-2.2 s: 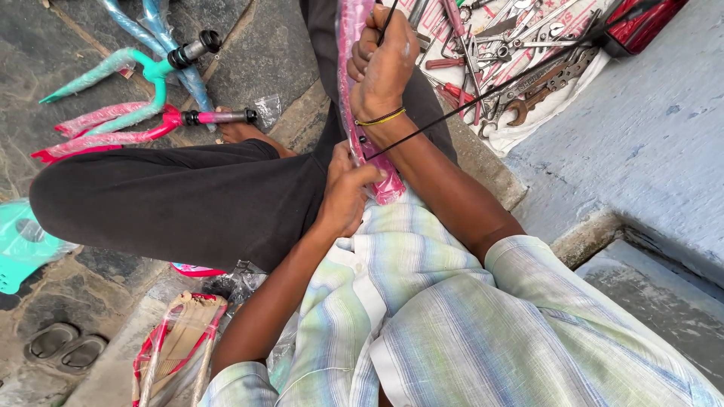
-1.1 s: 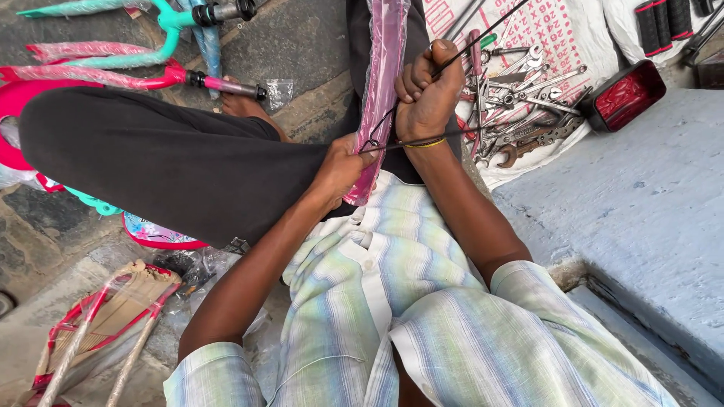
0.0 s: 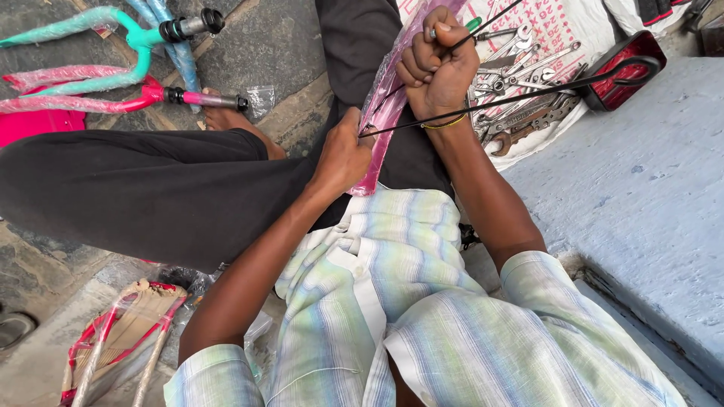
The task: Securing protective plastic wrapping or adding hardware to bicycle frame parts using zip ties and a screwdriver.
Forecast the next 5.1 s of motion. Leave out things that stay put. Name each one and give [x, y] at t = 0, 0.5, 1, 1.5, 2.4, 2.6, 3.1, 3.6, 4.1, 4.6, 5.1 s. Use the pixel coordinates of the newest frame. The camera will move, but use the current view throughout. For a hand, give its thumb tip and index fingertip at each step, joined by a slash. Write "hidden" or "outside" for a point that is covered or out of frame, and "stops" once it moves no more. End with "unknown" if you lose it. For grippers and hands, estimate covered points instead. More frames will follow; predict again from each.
pink plastic-wrapped mudguard: [409, 45] [406, 38] [408, 34] [411, 26] outside outside outside outside outside outside [395, 109]
black wire mudguard stay: [475, 109] [459, 104] [359, 62] [351, 70] [402, 43] [405, 31] [395, 7] [619, 10] [398, 63] [319, 108] [334, 109]
left hand: [371, 136]/[363, 133] [375, 131]/[372, 126] [372, 126]/[371, 110] [372, 136]/[371, 111] [373, 135]/[372, 125] [373, 134]/[373, 121] [373, 134]/[370, 123] [370, 139]/[374, 116] [371, 137]/[376, 122] [377, 146]/[372, 131] [383, 127]/[379, 109]
right hand: [443, 23]/[436, 39] [445, 23]/[438, 31] [376, 118]/[371, 107] [383, 130]/[369, 111] [434, 94]/[427, 87] [447, 54]/[443, 45] [399, 18]/outside outside [439, 94]/[454, 37] [398, 116]/[389, 74] unknown

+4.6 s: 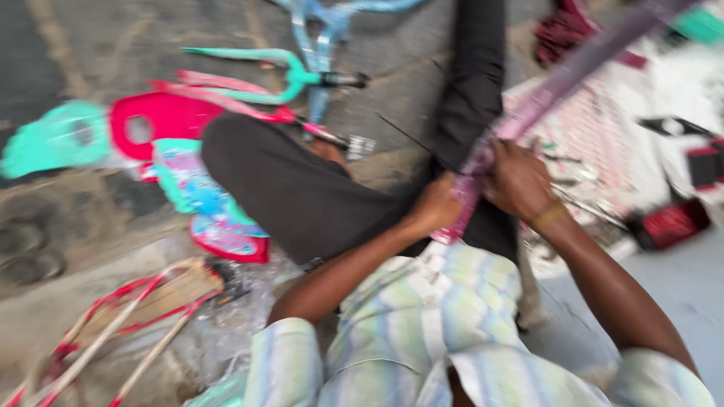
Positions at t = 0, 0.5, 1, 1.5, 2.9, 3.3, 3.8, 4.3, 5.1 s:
pink plastic-wrapped mudguard: [554, 88] [476, 174] [537, 94] [526, 117] [522, 116] [526, 111] [520, 109] [534, 96] [556, 92]
black wire mudguard stay: [424, 145] [440, 149] [459, 153] [607, 189] [623, 171] [613, 151] [594, 156] [565, 129] [599, 144]
left hand: [452, 195]/[451, 182] [460, 184]/[460, 169] [454, 190]/[457, 179] [459, 192]/[460, 181] [457, 193]/[460, 177] [460, 193]/[464, 178] [465, 181]/[469, 171] [464, 187]/[467, 172] [454, 191]/[467, 183]

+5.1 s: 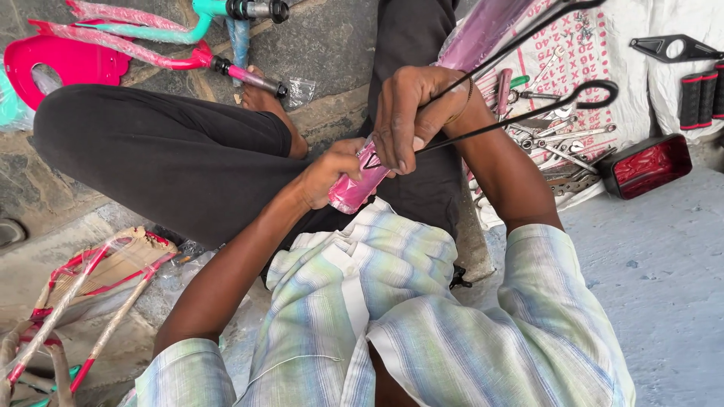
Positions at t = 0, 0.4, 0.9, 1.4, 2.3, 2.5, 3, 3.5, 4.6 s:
pink plastic-wrapped mudguard: [469, 45] [453, 50] [446, 64] [438, 55] [458, 85] [445, 87] [435, 87] [455, 73] [457, 94]
black wire mudguard stay: [475, 132] [465, 168] [464, 194] [480, 145] [471, 175] [479, 181] [490, 199] [485, 176] [497, 208]
left hand: [362, 174]/[381, 161] [378, 160]/[387, 157] [385, 162]/[387, 163] [369, 179]/[387, 164] [366, 196]/[378, 179] [356, 176]/[384, 180] [367, 169]/[383, 178] [373, 162]/[386, 169] [392, 186]/[398, 185]
right hand: [422, 150]/[408, 167] [411, 172]/[400, 187] [423, 177]/[407, 191] [436, 153]/[411, 163] [422, 176]/[404, 187] [426, 178]/[409, 189] [444, 191]/[427, 199] [445, 175]/[412, 191] [395, 200]/[400, 147]

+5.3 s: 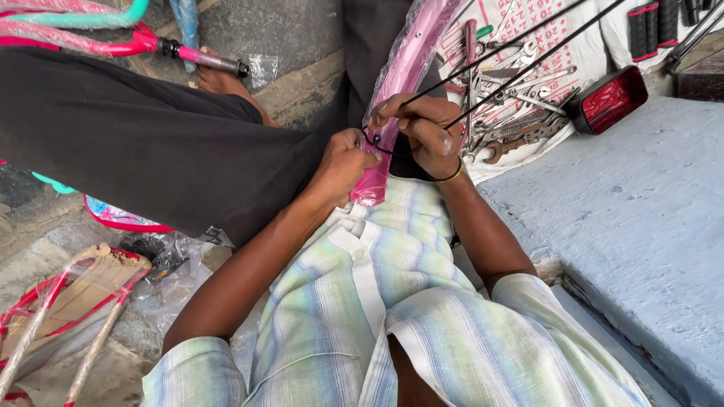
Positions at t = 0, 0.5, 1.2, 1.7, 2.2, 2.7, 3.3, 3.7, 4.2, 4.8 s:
pink plastic-wrapped mudguard: [416, 45] [404, 48] [397, 46] [391, 58] [397, 44] [396, 46] [396, 47] [392, 51] [395, 51] [398, 51]
black wire mudguard stay: [492, 95] [467, 78] [487, 142] [488, 148] [487, 139] [486, 141] [486, 143] [486, 140] [488, 139] [487, 132]
left hand: [379, 154]/[379, 144] [374, 142]/[377, 143] stops
right hand: [411, 126]/[387, 115] [406, 118]/[376, 104] [417, 157]/[375, 58] [414, 32]/[414, 26] [387, 122]/[383, 113] [383, 139]/[379, 127] stops

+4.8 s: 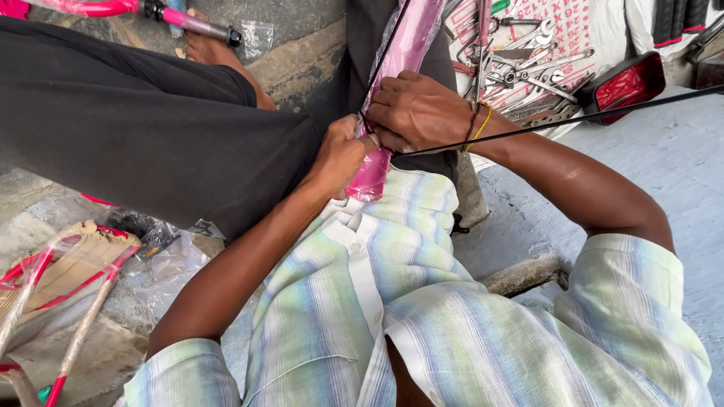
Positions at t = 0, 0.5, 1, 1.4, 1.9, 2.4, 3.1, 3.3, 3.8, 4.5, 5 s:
pink plastic-wrapped mudguard: [409, 40] [357, 16] [291, 7] outside outside [314, 3] [311, 13] [310, 18] [311, 18] outside outside
black wire mudguard stay: [498, 137] [456, 81] [330, 82] [359, 10] [392, 4] outside [364, 8] [364, 9] [355, 11] [379, 1] outside
long screwdriver with pink handle: [482, 54] [482, 54] [482, 54] [482, 54] [482, 54] [482, 54] [482, 54] [482, 54] [482, 54] [482, 54] [498, 55]
left hand: [374, 138]/[372, 139] [349, 128]/[353, 124] [307, 125]/[318, 123] [302, 119]/[311, 119] [343, 146]/[326, 130] [348, 156]/[332, 144] [352, 157]/[346, 137] [346, 160]/[334, 146] [343, 159]/[334, 146] [347, 154]/[340, 134] [355, 13]/outside
right hand: [383, 136]/[383, 123] [376, 137]/[332, 44] [307, 61]/[249, 35] [330, 30]/[266, 6] [354, 57]/[289, 29] [341, 63]/[302, 59] [340, 71]/[318, 78] [340, 72]/[317, 78] [336, 78]/[317, 86] [360, 31]/[284, 36] [513, 32]/[518, 33]

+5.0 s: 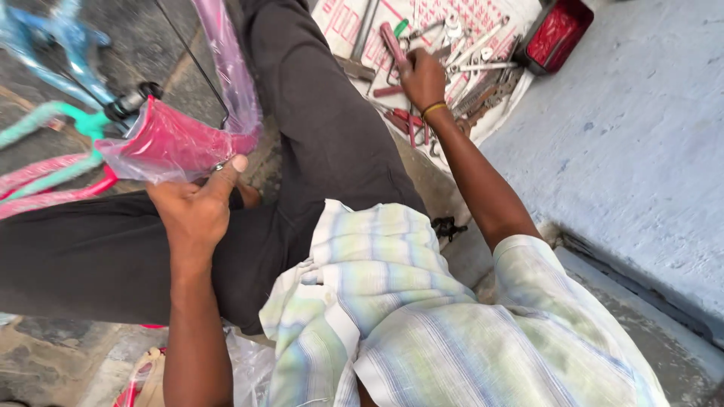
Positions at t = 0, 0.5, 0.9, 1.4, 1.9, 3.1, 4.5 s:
pink plastic-wrapped mudguard: [235, 85] [100, 71] [6, 95] [66, 122] [97, 119] [137, 129] [133, 143]
black wire mudguard stay: [195, 62] [108, 67] [3, 93] [21, 108] [45, 97] [100, 103] [81, 122]
long screwdriver with pink handle: [404, 70] outside [303, 157] [285, 220] [287, 218] [309, 218] [296, 238]
left hand: [242, 162]/[222, 163] [239, 165]/[217, 153] [163, 142]/[149, 143] [154, 154]/[133, 153] [172, 153]/[137, 151] [199, 155]/[181, 159] [181, 176]/[156, 172]
right hand: [401, 53]/[406, 50] [427, 9]/outside [369, 184]/[360, 140] [351, 260]/[346, 225] [351, 253]/[341, 229] [361, 243]/[356, 251] [345, 276]/[348, 257]

